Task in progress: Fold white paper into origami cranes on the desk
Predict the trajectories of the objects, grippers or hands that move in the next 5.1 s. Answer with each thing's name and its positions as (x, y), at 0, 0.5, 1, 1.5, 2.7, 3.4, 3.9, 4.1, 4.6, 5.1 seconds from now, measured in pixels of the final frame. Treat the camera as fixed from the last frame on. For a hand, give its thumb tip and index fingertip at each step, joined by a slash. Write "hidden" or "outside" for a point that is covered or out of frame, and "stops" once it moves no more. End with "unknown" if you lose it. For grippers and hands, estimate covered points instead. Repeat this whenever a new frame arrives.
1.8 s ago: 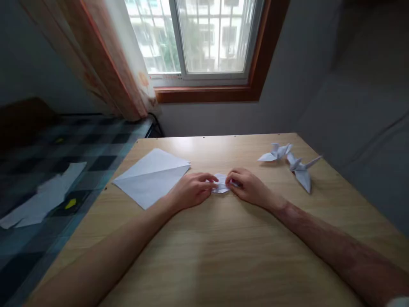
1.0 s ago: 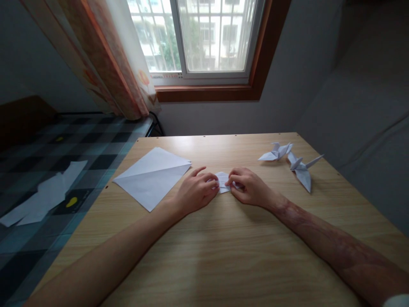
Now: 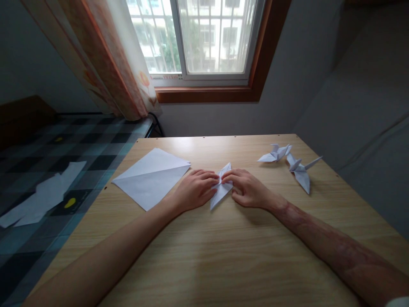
right hand: (235, 192)/(221, 186) (228, 193)/(224, 189) (226, 190)/(224, 190) (226, 184)/(225, 187) (232, 184)/(226, 188) (241, 183)/(226, 183) (237, 181)/(227, 184) (241, 182)/(227, 183) (228, 190)/(219, 184) (227, 189)/(217, 180)

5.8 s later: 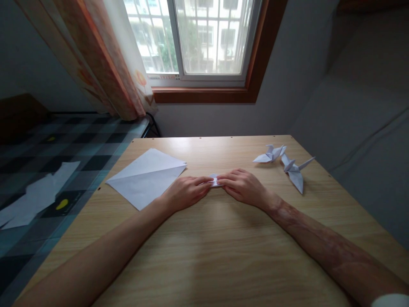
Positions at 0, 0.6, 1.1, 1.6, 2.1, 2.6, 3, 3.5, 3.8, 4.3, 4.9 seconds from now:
left hand: (207, 189)/(214, 185) (210, 188)/(212, 183) (213, 185)/(213, 183) (213, 188)/(215, 175) (215, 191)/(219, 188) (214, 195)/(218, 194) (212, 193)/(217, 189) (211, 191)/(214, 190) (213, 193)/(213, 191) (214, 187)/(213, 190) (212, 184)/(208, 187)
right hand: (224, 187)/(215, 186) (225, 183)/(218, 182) (224, 180)/(220, 173) (223, 182)/(221, 177) (224, 183)/(221, 185) (226, 186)/(221, 188) (223, 191)/(219, 188) (222, 192)/(220, 189) (221, 190)/(220, 191) (222, 185)/(222, 189) (222, 184)/(225, 187)

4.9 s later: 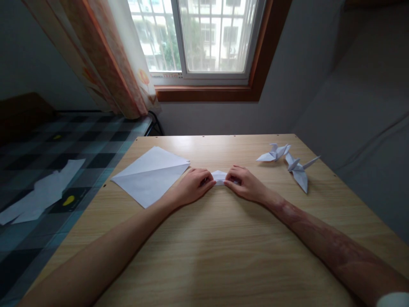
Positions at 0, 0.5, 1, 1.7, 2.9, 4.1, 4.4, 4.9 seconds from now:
partly folded white origami paper: (219, 177) (219, 177) (220, 177) (223, 177) (221, 185) (221, 187) (221, 187) (218, 182)
left hand: (215, 182)/(211, 185) (214, 181)/(211, 183) (215, 181)/(211, 184) (214, 184)/(222, 184) (215, 191)/(222, 186) (217, 191)/(221, 182) (217, 195)/(222, 181) (210, 183)/(220, 181)
right hand: (225, 182)/(228, 185) (225, 181)/(229, 183) (228, 181)/(230, 181) (236, 182)/(228, 180) (230, 187)/(222, 188) (228, 186)/(223, 184) (229, 186)/(223, 183) (229, 190)/(224, 181)

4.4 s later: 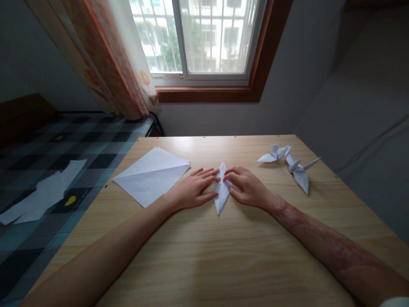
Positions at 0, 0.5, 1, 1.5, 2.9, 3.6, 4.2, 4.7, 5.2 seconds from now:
partly folded white origami paper: (222, 188) (219, 183) (220, 182) (220, 182) (221, 184) (223, 176) (220, 185) (219, 181) (220, 181)
left hand: (218, 196)/(222, 182) (211, 184)/(221, 182) (213, 189)/(222, 182) (215, 190)/(216, 188) (215, 191)/(218, 183) (213, 184)/(216, 178) (216, 189)/(220, 188) (209, 184)/(220, 184) (214, 189)/(220, 185)
right hand: (230, 187)/(223, 184) (230, 191)/(224, 182) (229, 189)/(218, 180) (226, 191)/(220, 184) (228, 179)/(225, 180) (230, 180)/(226, 171) (230, 182)/(234, 186) (227, 186)/(223, 186) (229, 185)/(223, 185)

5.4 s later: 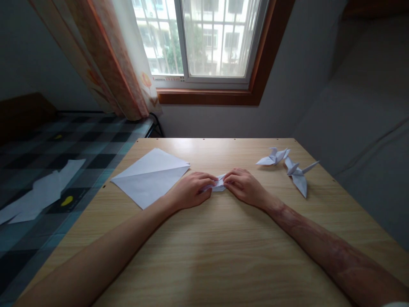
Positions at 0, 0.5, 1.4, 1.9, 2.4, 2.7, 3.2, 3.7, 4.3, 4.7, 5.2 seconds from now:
right hand: (226, 184)/(224, 187) (224, 183)/(223, 184) (228, 183)/(220, 185) (225, 185)/(222, 181) (225, 185)/(224, 177) (224, 183)/(225, 186) (226, 184)/(221, 184) (223, 189)/(219, 190) (225, 188)/(220, 188) (232, 189)/(221, 189) (227, 193)/(217, 186)

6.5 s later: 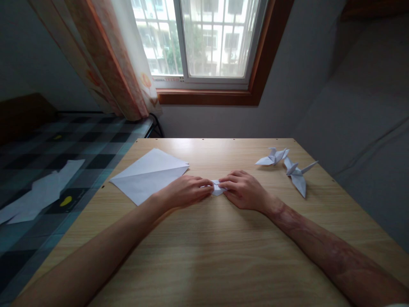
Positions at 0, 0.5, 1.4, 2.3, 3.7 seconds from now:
left hand: (208, 194)/(212, 192) (200, 191)/(213, 191) (214, 191)/(212, 192) (214, 187)/(208, 191) (212, 188)/(208, 192)
right hand: (225, 192)/(218, 189) (229, 193)/(217, 187) (221, 193)/(216, 193) (226, 186)/(224, 189) (224, 187)/(228, 189)

